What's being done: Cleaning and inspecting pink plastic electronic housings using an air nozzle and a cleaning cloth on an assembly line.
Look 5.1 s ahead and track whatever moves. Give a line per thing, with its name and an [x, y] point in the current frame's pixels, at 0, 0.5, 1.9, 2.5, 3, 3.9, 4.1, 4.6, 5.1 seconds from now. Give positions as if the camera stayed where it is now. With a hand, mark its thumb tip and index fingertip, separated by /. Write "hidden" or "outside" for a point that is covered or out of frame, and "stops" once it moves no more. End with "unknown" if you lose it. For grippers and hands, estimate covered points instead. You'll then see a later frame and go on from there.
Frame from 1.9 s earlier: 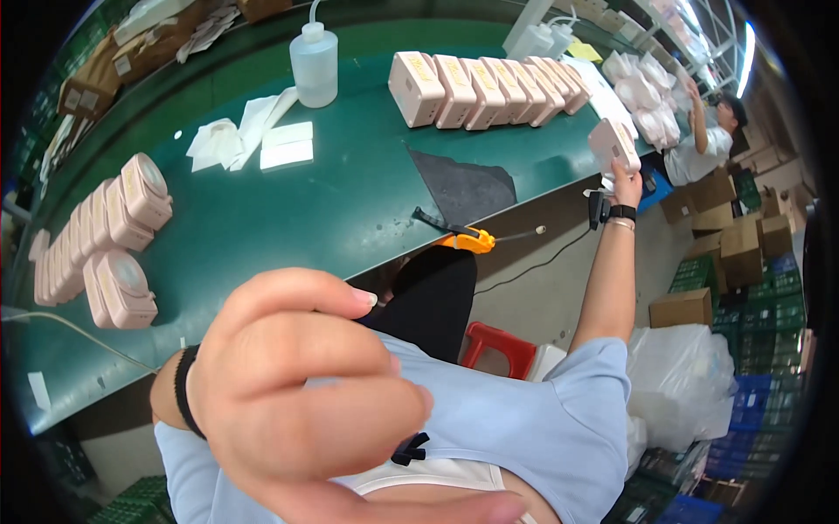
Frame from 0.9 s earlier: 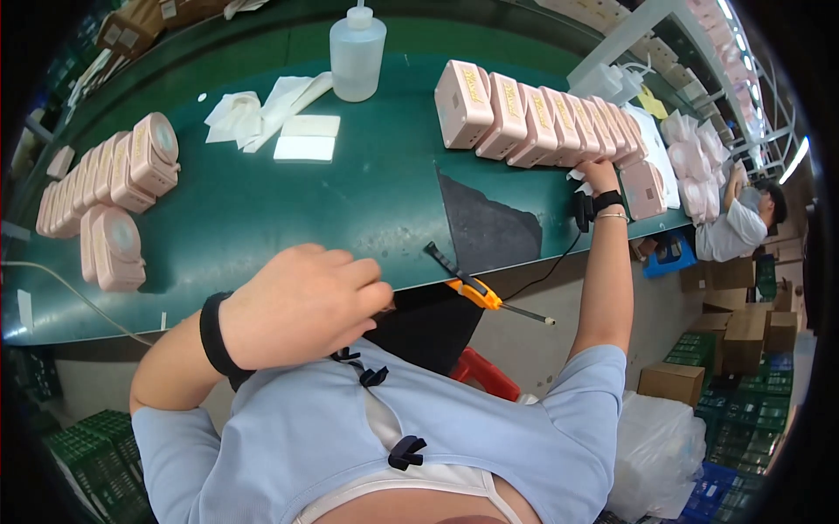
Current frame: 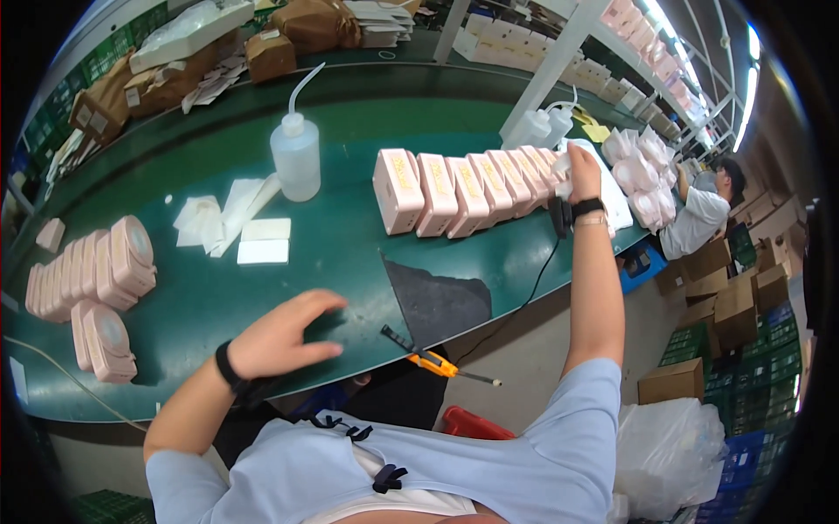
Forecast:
white cleaning cloth: [562, 170] [537, 122] [387, 156] [522, 234] [509, 225] [568, 299] [548, 352] [499, 373] [423, 397]
translucent squeeze bottle: [528, 131] [516, 130] [337, 175] stops
row of pink plastic housings: [467, 191] [467, 191] [467, 191] [469, 192] [466, 173] [462, 158] stops
pink plastic housing: [50, 234] [50, 234] [50, 234] [50, 234] [50, 234] [50, 234] [64, 212] [101, 167] [136, 134]
left hand: [336, 352]/[341, 305] [244, 371]/[239, 334] [346, 343]/[355, 294] [427, 241]/[390, 171] [430, 211]/[399, 150] [249, 321]/[249, 283] [148, 175]/[132, 182] [143, 187]/[141, 162] [124, 123]/[130, 125]
right hand: [569, 142]/[564, 146] [545, 91]/[537, 95] [377, 112]/[373, 121] [494, 227]/[553, 192] [487, 204]/[544, 172] [581, 300]/[580, 277] [559, 351]/[555, 342] [490, 393]/[492, 384] [441, 370]/[443, 355]

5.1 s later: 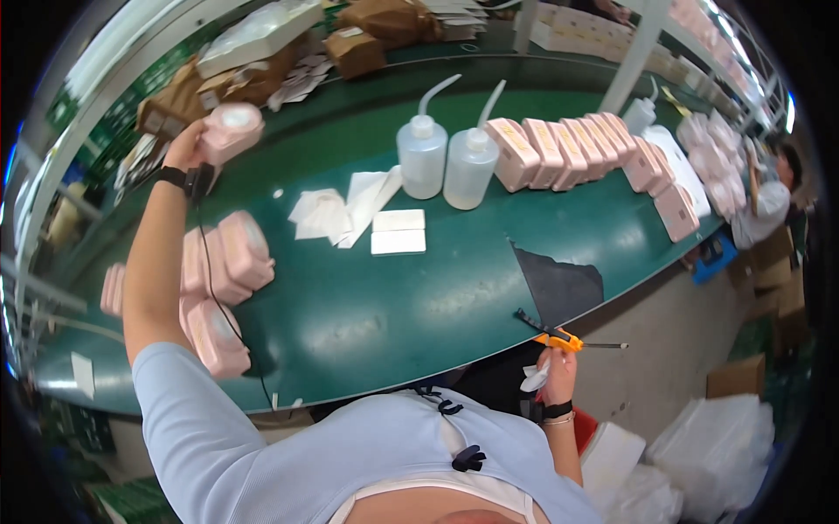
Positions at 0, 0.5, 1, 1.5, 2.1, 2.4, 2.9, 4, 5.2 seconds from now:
white cleaning cloth: [535, 377] [551, 356] hidden hidden hidden hidden hidden hidden [498, 372]
pink plastic housing: [229, 132] [302, 355] [315, 376] [290, 436] [276, 490] [259, 482] [280, 472] [257, 452] [447, 346]
orange air nozzle gun: [561, 341] [580, 335] [465, 395] [430, 432] [341, 456] [322, 440] [344, 481] [425, 422] [571, 345]
left hand: [212, 123]/[219, 124] [281, 354]/[272, 312] [324, 386]/[301, 344] [298, 436]/[285, 408] [260, 477]/[265, 448] [250, 479]/[270, 462] [263, 478]/[276, 462] [247, 469]/[251, 437] [436, 348]/[403, 276]
right hand: [552, 351]/[553, 337] [584, 327]/[563, 318] [479, 401]/[488, 362] [466, 427]/[484, 387] [391, 446]/[403, 397] [370, 435]/[383, 390] [392, 479]/[394, 433] [439, 436]/[449, 399] [501, 358]/[481, 329]

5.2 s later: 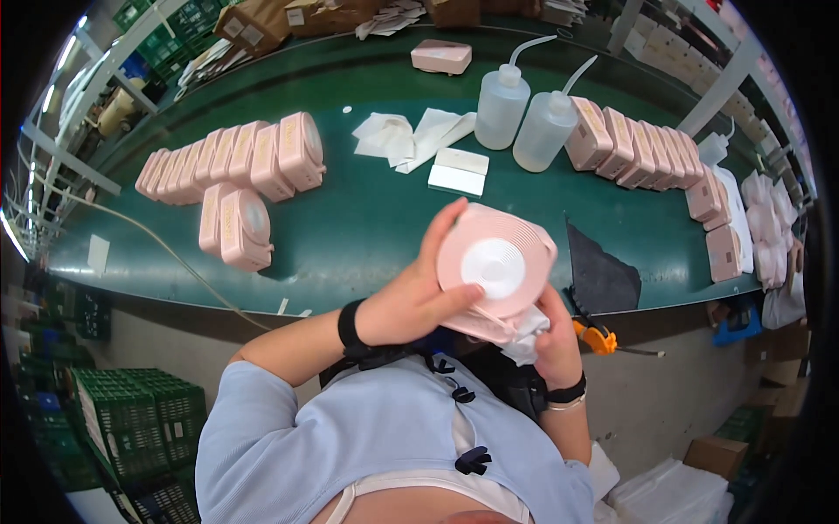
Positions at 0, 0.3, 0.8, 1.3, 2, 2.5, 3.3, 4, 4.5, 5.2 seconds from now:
white cleaning cloth: [524, 335] [546, 333] [537, 326] [530, 319] [509, 332] [482, 297] [402, 266] [463, 245] [465, 249] [475, 313]
pink plastic housing: [494, 271] [536, 273] [522, 276] [522, 251] [486, 263] [426, 266] [432, 225] [401, 265] [410, 285] [403, 246]
pink plastic housing: [440, 56] [440, 56] [465, 59] [403, 84] [305, 229] stops
left hand: [474, 283]/[460, 203] [455, 114]/[445, 114] [500, 77]/[504, 69] [399, 108]/[383, 58] [301, 276]/[277, 251] [393, 240]/[434, 238] [391, 237]/[429, 239] [407, 263]/[451, 288] [353, 238]/[406, 253] [368, 235]/[423, 239]
right hand: [533, 320]/[518, 288] [545, 303]/[539, 274] [529, 306]/[528, 290] [542, 273]/[530, 257] [506, 280]/[489, 267] [466, 307]/[476, 266] [418, 316]/[402, 293] [465, 250]/[457, 225] [454, 246]/[434, 245] [471, 272]/[458, 266]

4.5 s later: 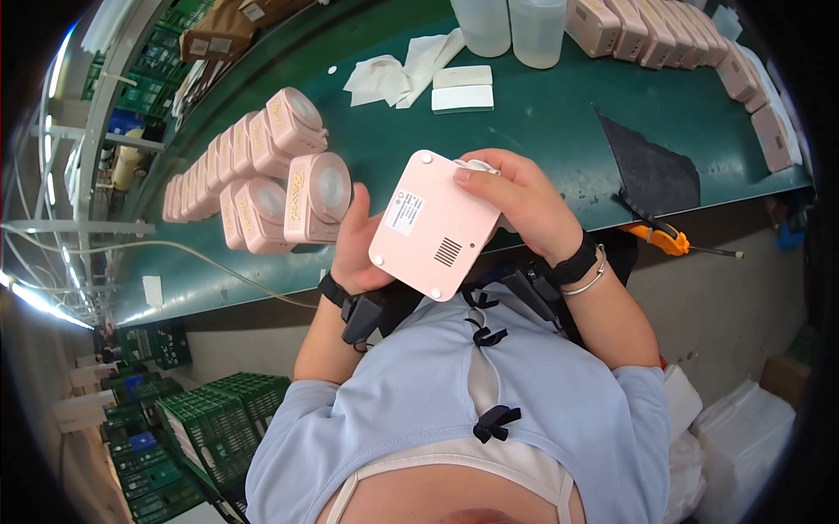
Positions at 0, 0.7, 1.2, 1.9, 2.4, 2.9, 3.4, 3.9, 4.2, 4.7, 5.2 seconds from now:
pink plastic housing: [775, 138] [775, 138] [775, 138] [775, 138] [775, 138] [775, 138] [775, 138] [763, 122] [754, 126] [753, 87] [766, 138]
white cleaning cloth: [480, 168] [513, 238] [591, 286] [760, 163] [755, 148] [750, 143] [748, 142] [770, 105] hidden hidden hidden
pink plastic housing: [437, 224] [418, 184] [523, 156] [751, 120] [748, 113] [744, 100] [735, 98] [729, 84] stops
left hand: [362, 192]/[425, 191] [377, 184]/[435, 171] [463, 218]/[469, 147] [342, 204]/[313, 159] [340, 216]/[318, 167] [342, 221]/[324, 176] [341, 221]/[324, 176] [340, 221]/[323, 179] [341, 222]/[323, 184] [335, 219]/[319, 184] [334, 217]/[319, 182]
right hand: [463, 167]/[447, 173] [496, 193]/[482, 189] [572, 247]/[578, 175] [755, 128]/[756, 134] [749, 117]/[760, 131] [745, 109]/[755, 116] [738, 104]/[744, 112] unknown

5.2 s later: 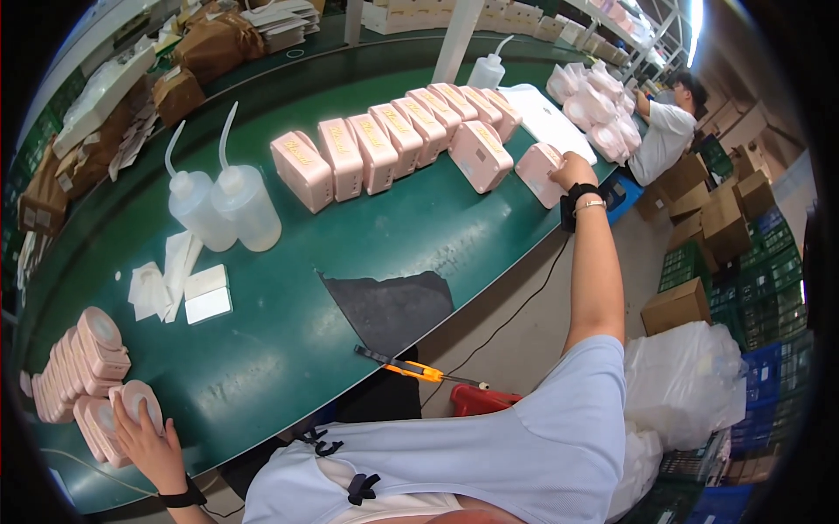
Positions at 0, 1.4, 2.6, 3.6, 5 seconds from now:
pink plastic housing: [136, 410] [144, 424] outside outside [150, 491]
orange air nozzle gun: [414, 371] [409, 361] [164, 521] [174, 512] [256, 458]
left hand: [158, 426]/[134, 401] [141, 424]/[118, 401] outside/[145, 519] outside/[171, 513] [148, 514]/[137, 492]
right hand: [548, 179]/[560, 164] [397, 358]/[395, 344] [220, 517]/[207, 485] [223, 518]/[207, 483] [278, 479]/[274, 454]

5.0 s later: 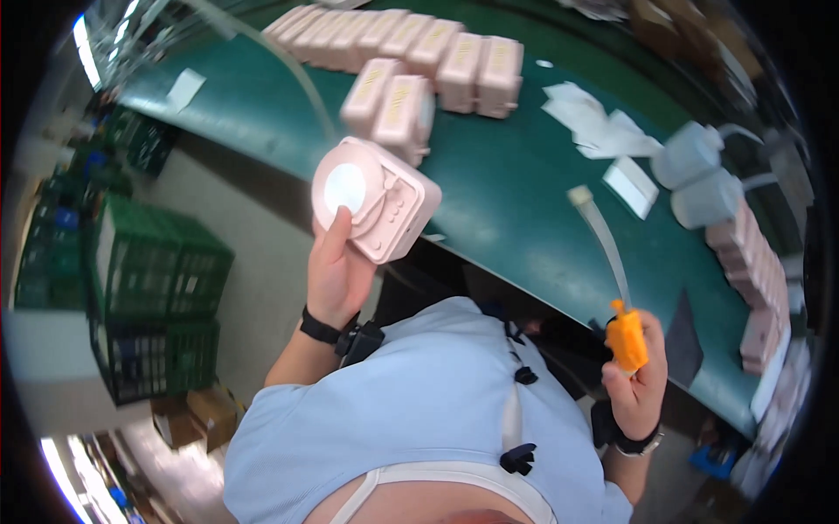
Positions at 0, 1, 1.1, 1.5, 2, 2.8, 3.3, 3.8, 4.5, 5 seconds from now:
white cleaning cloth: hidden [639, 397] [638, 406] [604, 438] [600, 423] hidden hidden hidden hidden [440, 166]
pink plastic housing: [374, 199] [643, 265] [678, 282] [724, 326] [751, 342] stops
pink plastic housing: outside outside outside outside outside [431, 2] [435, 1] [280, 32] [261, 136] [274, 93]
orange air nozzle gun: [627, 338] [651, 385] stops
left hand: [341, 210]/[348, 181] [676, 258]/[657, 232] [713, 280]/[695, 254] [756, 333]/[751, 300] [754, 361]/[744, 340] [440, 17]/outside [435, 12]/outside [269, 62]/[251, 18] [262, 164]/[236, 134] [283, 136]/[256, 110]
right hand: [605, 365]/[609, 343] [625, 385]/[639, 376] [628, 392]/[643, 384] [600, 424]/[608, 420] [595, 414]/[597, 411] [563, 401]/[567, 399] [563, 398]/[569, 397] [568, 387]/[572, 384] [540, 376]/[549, 371] [416, 168]/[457, 120]

